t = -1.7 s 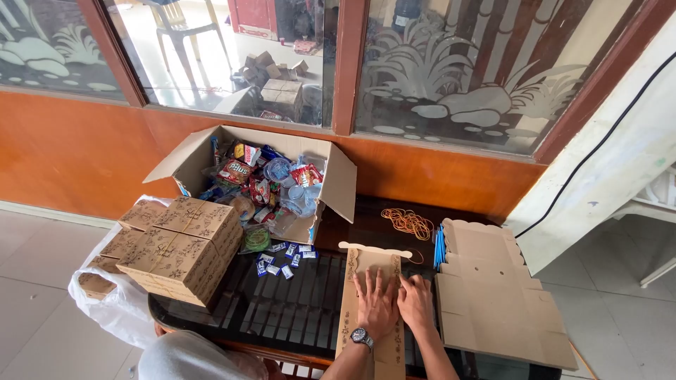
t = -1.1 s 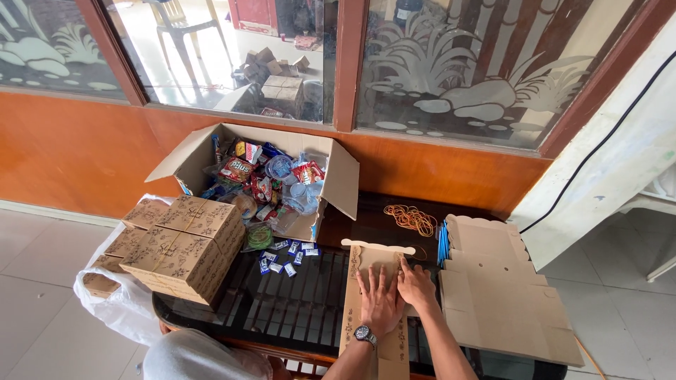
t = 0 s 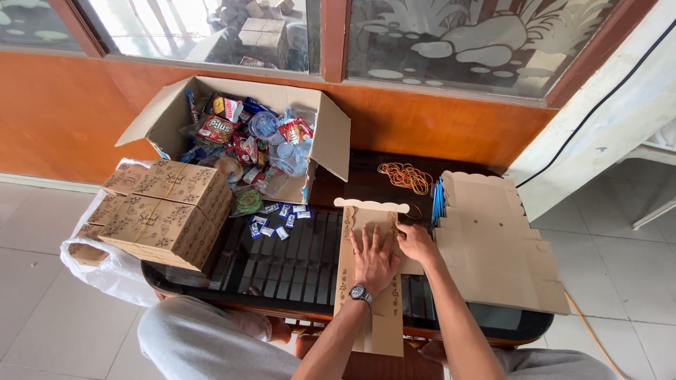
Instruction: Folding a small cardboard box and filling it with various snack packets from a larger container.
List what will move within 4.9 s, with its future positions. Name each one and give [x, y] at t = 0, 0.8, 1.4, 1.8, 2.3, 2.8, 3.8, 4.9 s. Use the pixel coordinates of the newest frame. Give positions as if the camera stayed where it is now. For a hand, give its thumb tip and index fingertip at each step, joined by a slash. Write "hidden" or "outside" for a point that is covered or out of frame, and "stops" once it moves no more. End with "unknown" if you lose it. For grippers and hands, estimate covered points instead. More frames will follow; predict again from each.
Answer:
left hand: [396, 256]/[391, 232] [405, 256]/[392, 231] [402, 259]/[391, 230] [400, 260]/[389, 232] [380, 245]/[383, 237] [395, 250]/[396, 244] [394, 250]/[393, 245] [349, 221]/[336, 205]
right hand: [399, 233]/[393, 225] [404, 255]/[409, 242] [422, 258]/[414, 250] [407, 266]/[409, 247] [396, 268]/[398, 260] [398, 267]/[396, 251] [397, 274]/[398, 258] [395, 224]/[413, 207]

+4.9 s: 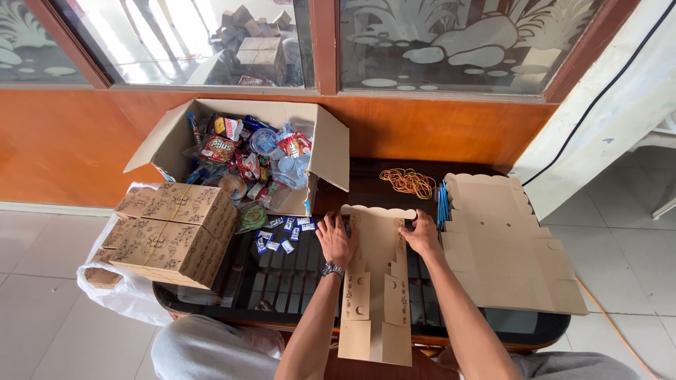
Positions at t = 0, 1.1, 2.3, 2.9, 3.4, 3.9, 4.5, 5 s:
left hand: [353, 228]/[339, 214] [357, 231]/[351, 210] [356, 213]/[357, 214] [357, 216]/[359, 205] [360, 217]/[360, 207] [359, 217]/[358, 210] [354, 219]/[356, 214] [354, 223]/[357, 213]
right hand: [401, 229]/[417, 211] [399, 225]/[401, 208] [402, 221]/[402, 220] [405, 210]/[400, 203] [402, 218]/[400, 210] [400, 223]/[401, 215] [401, 223]/[397, 217] [401, 227]/[400, 221]

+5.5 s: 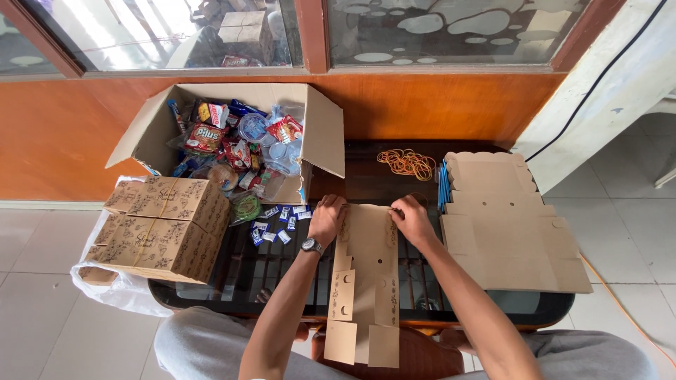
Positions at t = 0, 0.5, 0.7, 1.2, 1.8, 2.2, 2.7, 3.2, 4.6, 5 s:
brown cardboard snack box blank: [367, 273] [370, 282] [370, 281] [369, 282] [370, 279] [370, 280] [369, 282] [371, 283] [381, 241] [381, 241]
left hand: [344, 209]/[345, 203] [343, 216]/[346, 213] [341, 222]/[346, 219] [340, 235]/[346, 219] [341, 232]/[345, 217] [357, 234]/[363, 215] [350, 228]/[345, 216] [336, 278]/[340, 281] [353, 285]/[344, 278] [364, 301]/[345, 282]
right hand: [390, 211]/[393, 206] [393, 215]/[390, 214] [394, 222]/[388, 219] [396, 232]/[385, 224] [394, 231]/[388, 221] [388, 229]/[385, 230] [396, 229]/[388, 217] [404, 278]/[405, 277] [386, 283]/[399, 272] [385, 281]/[406, 280]

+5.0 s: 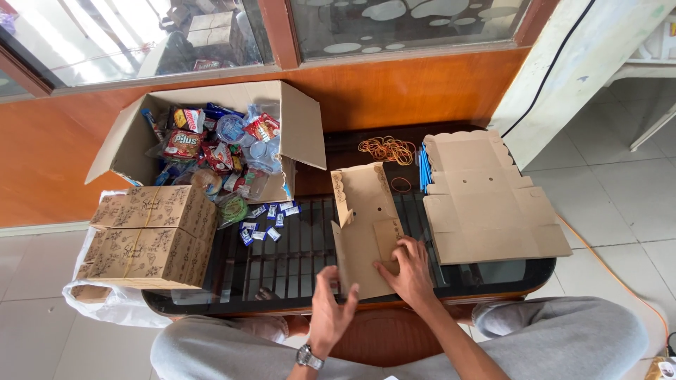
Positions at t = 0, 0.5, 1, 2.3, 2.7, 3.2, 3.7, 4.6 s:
left hand: [356, 285]/[337, 269] [376, 301]/[369, 287] [379, 300]/[368, 286] [358, 280]/[356, 272] [361, 284]/[352, 262] [343, 256]/[342, 253] [353, 264]/[360, 261] [363, 271]/[362, 258]
right hand: [375, 265]/[395, 262] [379, 267]/[371, 257] [421, 258]/[416, 250] [401, 289]/[395, 261] [400, 267]/[397, 257] [400, 249]/[408, 231] [398, 255]/[393, 251] [403, 268]/[399, 257]

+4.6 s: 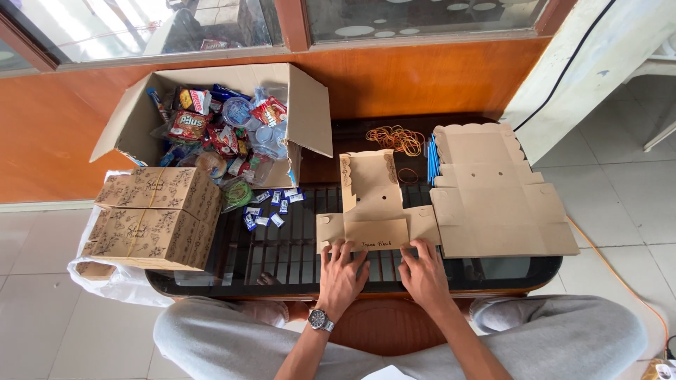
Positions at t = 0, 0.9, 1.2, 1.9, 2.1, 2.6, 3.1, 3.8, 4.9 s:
brown cardboard snack box blank: [375, 209] [370, 209] [369, 210] [371, 220] [368, 223] [369, 232] [366, 217] [371, 207] [374, 208]
left hand: [367, 262]/[365, 249] [338, 229]/[337, 227] [334, 236]/[341, 220] [349, 239]/[345, 247] [354, 248]/[345, 253] [355, 260]/[343, 251] [341, 240]/[339, 242] [340, 232]/[337, 228] [344, 240]/[343, 237]
right hand: [406, 261]/[403, 250] [424, 231]/[437, 218] [410, 233]/[417, 214] [397, 235]/[408, 245] [389, 247]/[405, 250] [396, 256]/[398, 253] [407, 230]/[413, 233] [412, 221]/[417, 221] [345, 245]/[350, 241]

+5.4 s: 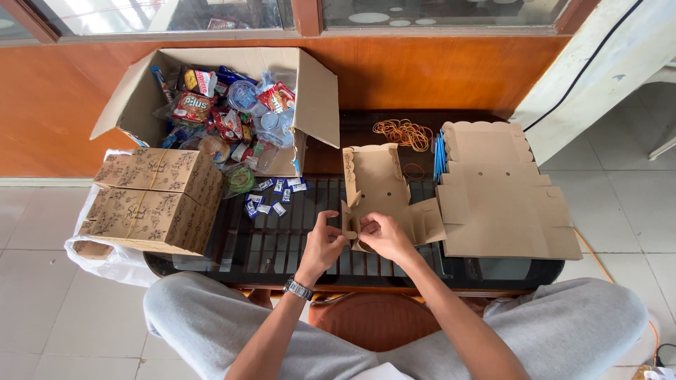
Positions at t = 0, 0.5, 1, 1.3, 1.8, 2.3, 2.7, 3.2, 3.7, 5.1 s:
left hand: [342, 238]/[337, 216] [349, 237]/[341, 221] [351, 239]/[345, 224] [350, 240]/[345, 227] [354, 243]/[351, 227] [356, 243]/[353, 232] [355, 242]/[350, 232] [358, 239]/[354, 231] [353, 245]/[352, 235] [399, 247]/[392, 239]
right hand: [360, 237]/[359, 225] [360, 236]/[359, 225] [359, 240]/[356, 228] [361, 241]/[356, 229] [360, 240]/[358, 229] [357, 241]/[357, 231] [359, 238]/[359, 233] [359, 241]/[357, 231] [364, 240]/[358, 238] [423, 244]/[432, 232]

